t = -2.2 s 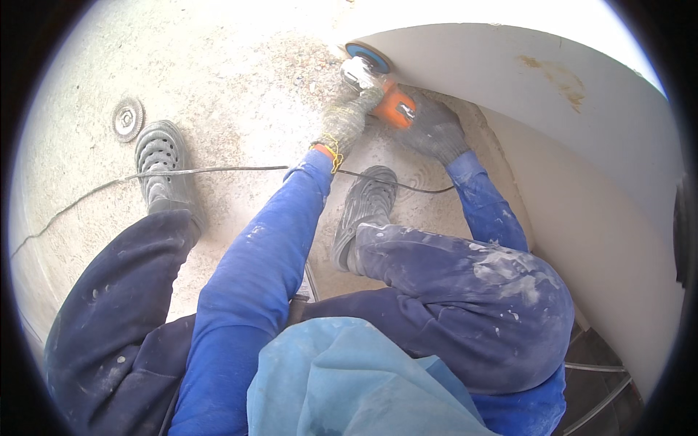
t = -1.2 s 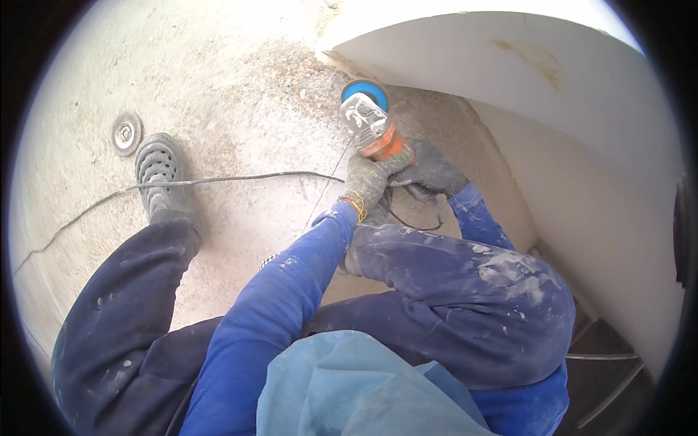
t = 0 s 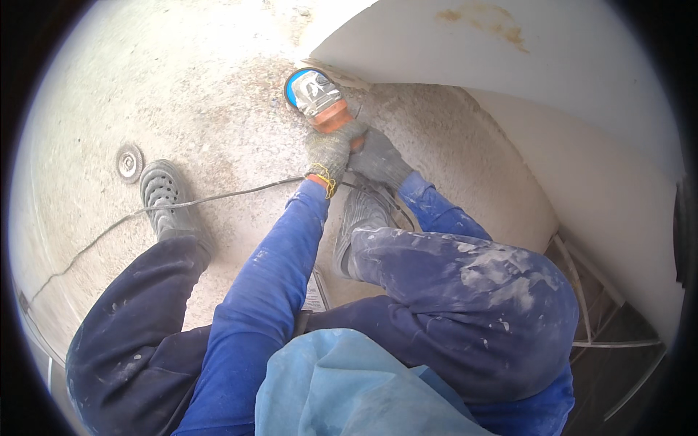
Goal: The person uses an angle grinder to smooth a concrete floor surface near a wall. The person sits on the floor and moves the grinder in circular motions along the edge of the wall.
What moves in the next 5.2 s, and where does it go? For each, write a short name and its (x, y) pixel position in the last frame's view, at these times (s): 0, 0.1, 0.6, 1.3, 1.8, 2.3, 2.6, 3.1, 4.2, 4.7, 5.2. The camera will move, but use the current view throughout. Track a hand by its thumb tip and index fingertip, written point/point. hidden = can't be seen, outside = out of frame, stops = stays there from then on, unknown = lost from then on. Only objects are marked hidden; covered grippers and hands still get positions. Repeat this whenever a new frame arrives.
orange angle grinder with blue disc: (328, 111) (327, 110) (326, 110) (329, 110) (342, 114) (338, 113) (318, 103) (331, 108) (358, 124) (376, 133) (359, 121)
left hand: (359, 124)/(347, 120) (354, 120)/(345, 117) (350, 119)/(340, 118) (357, 121)/(344, 119) (371, 133)/(359, 130) (366, 126)/(350, 129) (336, 114)/(329, 111) (356, 124)/(346, 120) (381, 144)/(372, 136) (401, 154)/(386, 147) (386, 135)/(375, 132)
right hand: (338, 162)/(348, 138) (337, 161)/(347, 137) (335, 161)/(347, 136) (337, 161)/(348, 132) (348, 166)/(358, 142) (344, 162)/(354, 141) (332, 157)/(343, 135) (340, 160)/(352, 136) (366, 165)/(374, 147) (384, 180)/(388, 163) (371, 168)/(375, 145)

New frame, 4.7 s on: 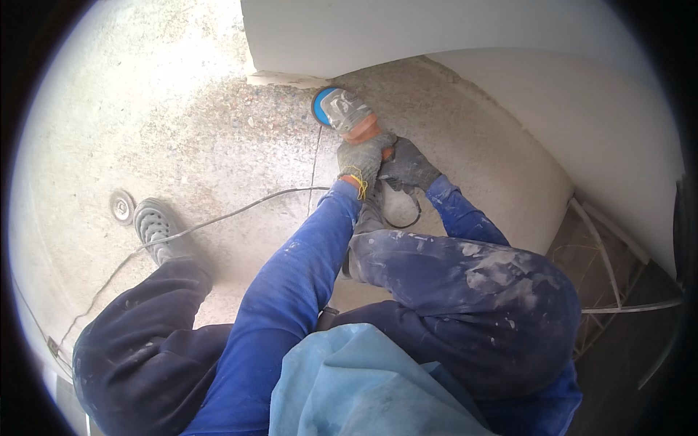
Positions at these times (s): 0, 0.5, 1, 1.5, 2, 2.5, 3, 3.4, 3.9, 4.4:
orange angle grinder with blue disc: (359, 126) (337, 118) (351, 122) (323, 113) (291, 103) (308, 108) (298, 105) (286, 104) (301, 106) (301, 108)
left hand: (389, 144)/(373, 139) (367, 127)/(357, 126) (381, 132)/(365, 134) (345, 119)/(341, 119) (316, 116)/(317, 113) (325, 114)/(325, 114) (316, 115)/(314, 113) (306, 116)/(308, 112) (321, 120)/(315, 114) (318, 116)/(320, 115)
right hand: (374, 175)/(379, 156) (358, 165)/(360, 139) (368, 172)/(372, 148) (344, 161)/(348, 137) (319, 151)/(335, 142) (333, 157)/(338, 131) (322, 154)/(331, 133) (312, 154)/(328, 143) (319, 156)/(327, 132) (324, 158)/(331, 135)

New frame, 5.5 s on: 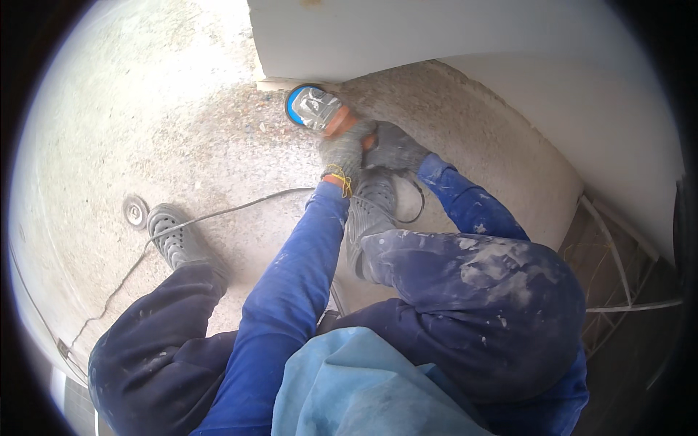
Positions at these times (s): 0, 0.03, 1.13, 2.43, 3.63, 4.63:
orange angle grinder with blue disc: (336, 119) (338, 119) (355, 122) (360, 125) (335, 119) (361, 144)
left hand: (366, 125)/(356, 125) (366, 125)/(356, 125) (378, 135)/(370, 135) (387, 147)/(373, 140) (358, 132)/(346, 131) (391, 149)/(378, 148)
right hand: (359, 160)/(362, 138) (361, 159)/(363, 137) (373, 170)/(377, 147) (372, 172)/(378, 150) (352, 166)/(356, 144) (382, 188)/(384, 160)

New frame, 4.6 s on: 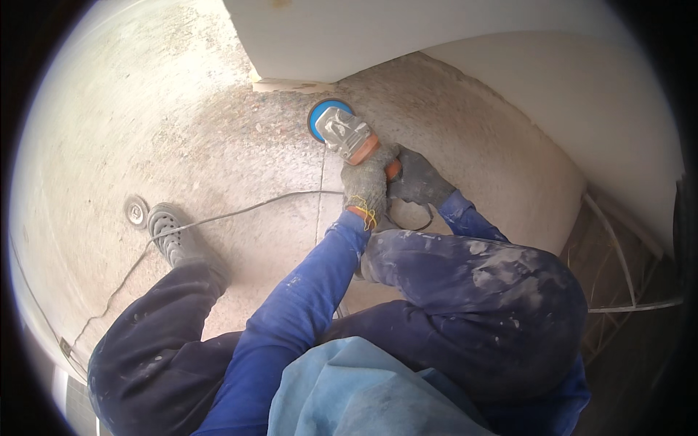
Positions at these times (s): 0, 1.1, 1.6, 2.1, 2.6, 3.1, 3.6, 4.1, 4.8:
orange angle grinder with blue disc: (361, 145) (377, 141) (371, 131) (372, 122) (370, 114) (373, 113) (374, 112) (380, 119) (360, 106)
left hand: (391, 149)/(379, 149) (387, 140)/(375, 130) (377, 132)/(365, 122) (369, 124)/(366, 123) (367, 119)/(366, 119) (368, 116)/(366, 115) (370, 115)/(368, 117) (381, 121)/(375, 118) (355, 112)/(355, 113)
right hand: (383, 190)/(386, 162) (393, 174)/(400, 145) (388, 164)/(395, 132) (389, 156)/(393, 121) (391, 148)/(394, 115) (393, 146)/(397, 113) (397, 144)/(401, 111) (405, 151)/(407, 118) (386, 137)/(389, 102)

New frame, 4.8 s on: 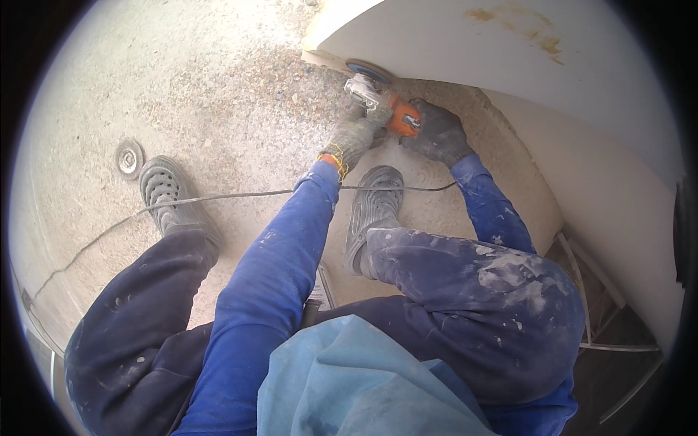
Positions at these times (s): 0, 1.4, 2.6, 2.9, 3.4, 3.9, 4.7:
orange angle grinder with blue disc: (389, 106) (363, 90) (358, 88) (374, 93) (370, 95) (361, 90) (375, 96)
left hand: (386, 111)/(381, 110) (356, 95)/(354, 94) (349, 94)/(348, 91) (366, 98)/(363, 97) (362, 98)/(360, 96) (350, 94)/(349, 89) (364, 97)/(362, 97)
right hand: (405, 141)/(414, 110) (387, 127)/(397, 94) (381, 125)/(391, 94) (390, 130)/(400, 99) (390, 131)/(399, 101) (382, 127)/(393, 96) (390, 134)/(400, 101)

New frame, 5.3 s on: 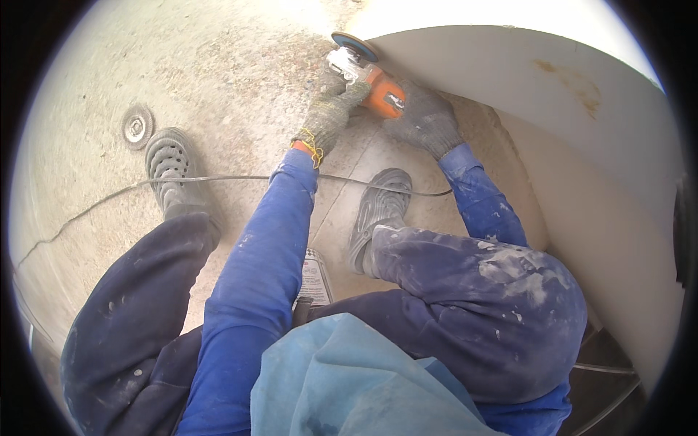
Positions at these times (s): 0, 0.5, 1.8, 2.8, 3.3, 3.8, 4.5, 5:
orange angle grinder with blue disc: (373, 84) (392, 99) (411, 119) (403, 108) (417, 157) (395, 156) (378, 156) (406, 142)
left hand: (365, 85)/(363, 85) (384, 100)/(379, 101) (409, 122)/(399, 124) (402, 112)/(393, 112) (423, 166)/(409, 161) (402, 175)/(390, 159) (375, 185)/(369, 186) (406, 158)/(394, 158)
right hand: (391, 124)/(402, 92) (403, 136)/(415, 110) (419, 155)/(432, 129) (414, 143)/(428, 118) (420, 190)/(432, 163) (400, 194)/(404, 169) (388, 199)/(368, 184) (402, 178)/(385, 162)

